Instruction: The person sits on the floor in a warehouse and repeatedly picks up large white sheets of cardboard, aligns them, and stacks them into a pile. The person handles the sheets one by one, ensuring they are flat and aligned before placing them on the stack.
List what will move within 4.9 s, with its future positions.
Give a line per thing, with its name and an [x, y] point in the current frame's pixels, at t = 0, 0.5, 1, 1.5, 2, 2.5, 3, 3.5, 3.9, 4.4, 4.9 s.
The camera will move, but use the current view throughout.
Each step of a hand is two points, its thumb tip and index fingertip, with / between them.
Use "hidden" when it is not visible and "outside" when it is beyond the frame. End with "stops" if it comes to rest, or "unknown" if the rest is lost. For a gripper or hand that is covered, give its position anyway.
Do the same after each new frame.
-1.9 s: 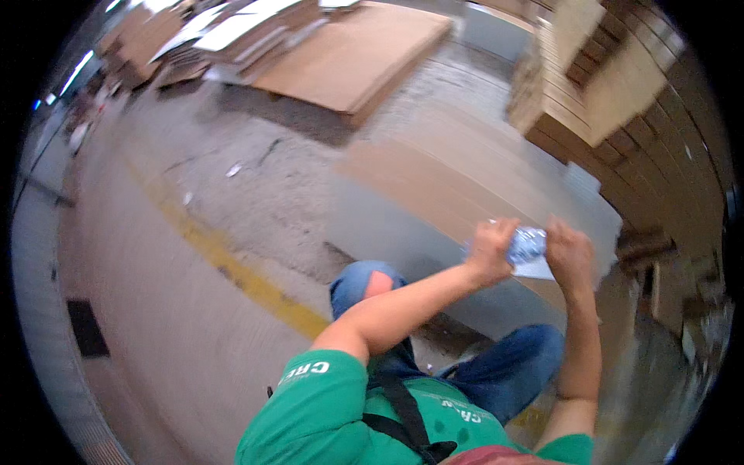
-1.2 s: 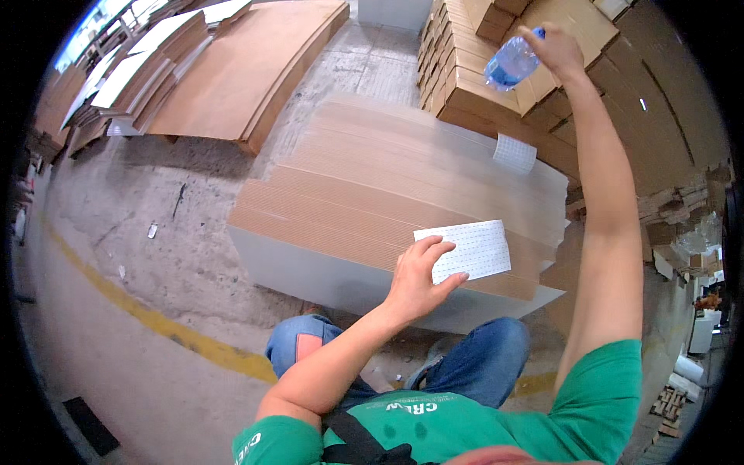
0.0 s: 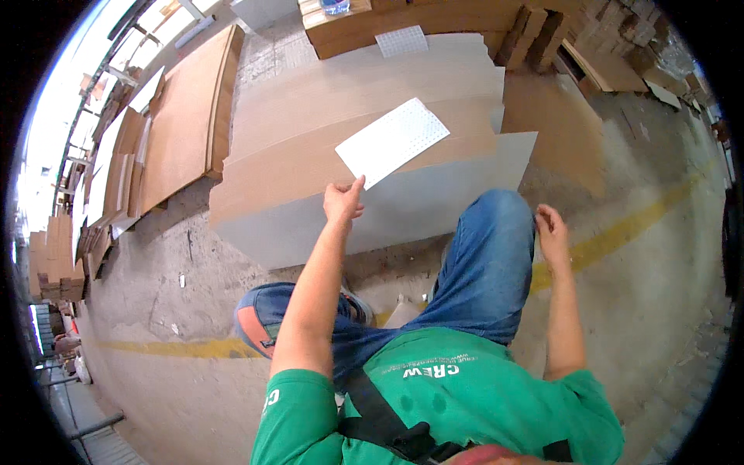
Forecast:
white sheet of small labels: [392, 142] [406, 145] [425, 145] [405, 159] [391, 81] [414, 65] stops
left hand: [361, 180]/[348, 192] [385, 180]/[373, 183] [329, 312]/[319, 309] [331, 355]/[324, 354] [357, 390]/[359, 400] [229, 327]/[238, 336] [249, 242]/[261, 249] [226, 242]/[237, 245] [205, 214]/[210, 217] [209, 212]/[214, 217] [200, 232]/[207, 232]
right hand: [539, 215]/[536, 208] [471, 161]/[465, 155] [427, 166]/[419, 160] [418, 175]/[407, 171] [416, 69]/[402, 61] [517, 116]/[510, 120] [495, 217]/[490, 220] [517, 178]/[509, 178] [504, 139]/[504, 143] [499, 143]/[503, 145] [491, 143]/[491, 143]

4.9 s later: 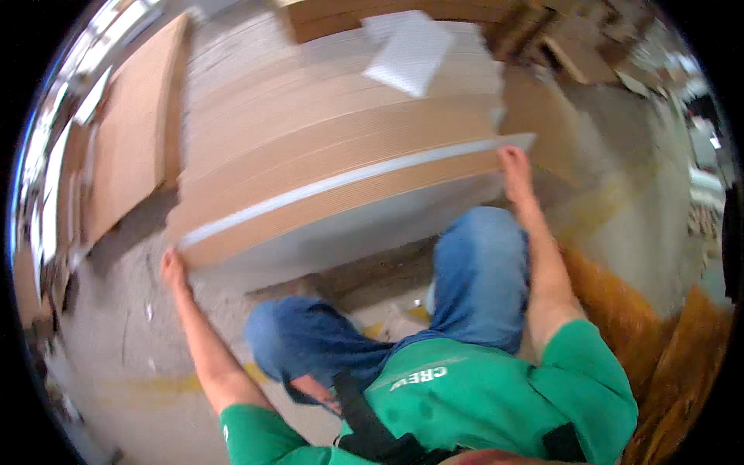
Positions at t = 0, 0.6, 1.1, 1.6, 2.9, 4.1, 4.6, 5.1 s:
bundle of white cardboard sheets: [349, 215] [321, 235] [329, 235] [301, 249] stops
left hand: [171, 248]/[178, 246] [177, 275]/[181, 262] [186, 266]/[190, 261] [193, 286]/[195, 279] [191, 295]/[192, 286] stops
right hand: [503, 151]/[501, 151] [532, 187]/[528, 184] [422, 179]/[420, 169] [385, 221]/[393, 214] [385, 228]/[393, 218] [382, 232]/[392, 222] stops

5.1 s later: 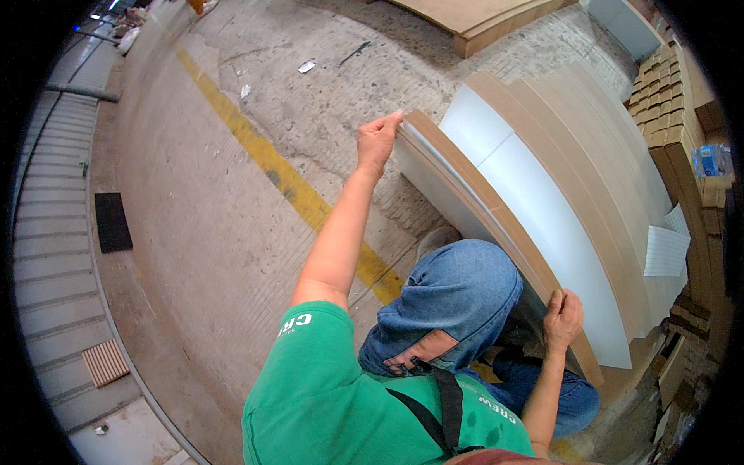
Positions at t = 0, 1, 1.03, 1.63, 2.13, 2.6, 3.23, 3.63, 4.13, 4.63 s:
left hand: [399, 116]/[401, 120] [401, 117]/[405, 119] [401, 117]/[405, 119] [396, 110]/[402, 112] [405, 113]/[406, 115] [403, 115]/[404, 116] [407, 112]/[407, 116] stops

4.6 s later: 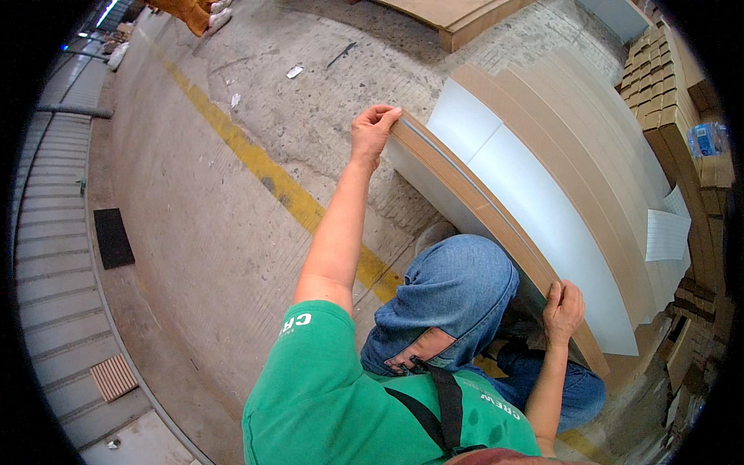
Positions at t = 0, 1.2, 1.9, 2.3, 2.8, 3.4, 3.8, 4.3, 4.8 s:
bundle of white cardboard sheets: [502, 219] [547, 267] [537, 273] [533, 268] [525, 256] [523, 262] [518, 265] [513, 253] [507, 251]
left hand: [397, 110]/[396, 111] [495, 182]/[500, 167] [500, 205]/[495, 196] [501, 210]/[496, 199] [508, 213]/[497, 199] [493, 208]/[487, 195] [403, 115]/[393, 103] [371, 96]/[399, 110] [388, 107]/[405, 131]
right hand: [556, 284]/[562, 284] [561, 271]/[562, 276] [621, 338]/[624, 338] [618, 348]/[621, 349] [618, 353]/[620, 357] [614, 353]/[604, 353] [601, 369]/[598, 354] [599, 360]/[592, 344] [595, 361]/[588, 351]

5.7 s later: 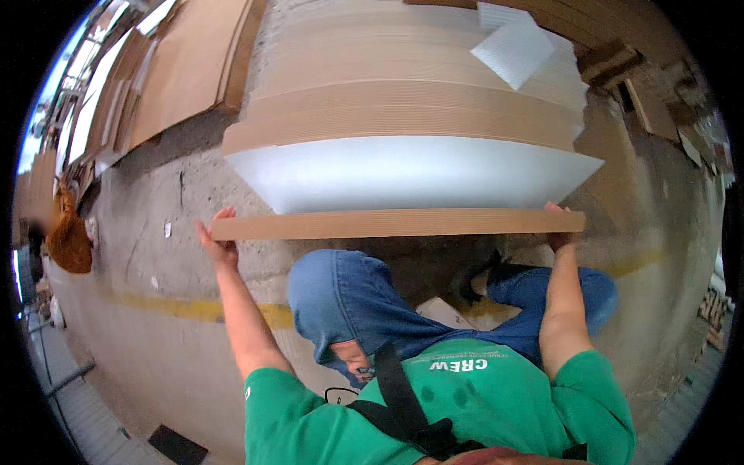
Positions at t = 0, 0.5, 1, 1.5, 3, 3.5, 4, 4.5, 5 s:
bundle of white cardboard sheets: [398, 223] [388, 216] [374, 211] [381, 202] [381, 206] [367, 204] [353, 233] [292, 256] [101, 139]
left hand: [196, 226]/[220, 215] [210, 218]/[208, 216] [193, 215]/[215, 210] [206, 210]/[220, 210] [193, 220]/[217, 211] [220, 218]/[232, 214] [175, 227]/[191, 226] [115, 332]/[125, 323] unknown
right hand: [544, 214]/[541, 202] [537, 196]/[528, 189] [547, 193]/[538, 188] [550, 196]/[543, 190] [553, 198]/[543, 189] [556, 193]/[544, 189] [559, 208]/[564, 207] [616, 135]/[594, 135] outside

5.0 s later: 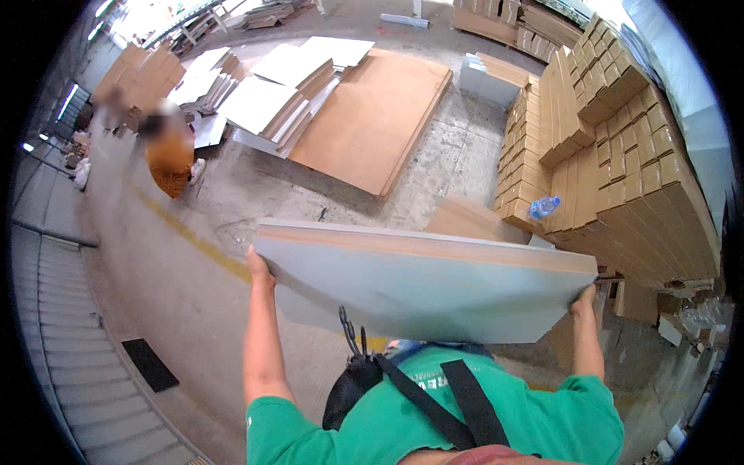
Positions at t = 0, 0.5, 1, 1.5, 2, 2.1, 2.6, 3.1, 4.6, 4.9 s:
bundle of white cardboard sheets: [424, 279] [379, 255] [331, 229] [327, 208] [346, 165] [349, 157] [386, 144] [421, 101] stops
left hand: [255, 243]/[265, 239] [233, 226]/[242, 224] [212, 213]/[219, 214] [216, 217]/[228, 219] [221, 182]/[230, 195] [223, 169]/[234, 183] unknown
right hand: [587, 276]/[575, 273] [541, 235]/[534, 237] [483, 184]/[484, 196] [440, 120]/[438, 132] [443, 95]/[448, 110] [447, 88]/[453, 105] [478, 72]/[480, 89] [493, 61]/[496, 78] [422, 54]/[428, 61] [422, 53]/[427, 56]

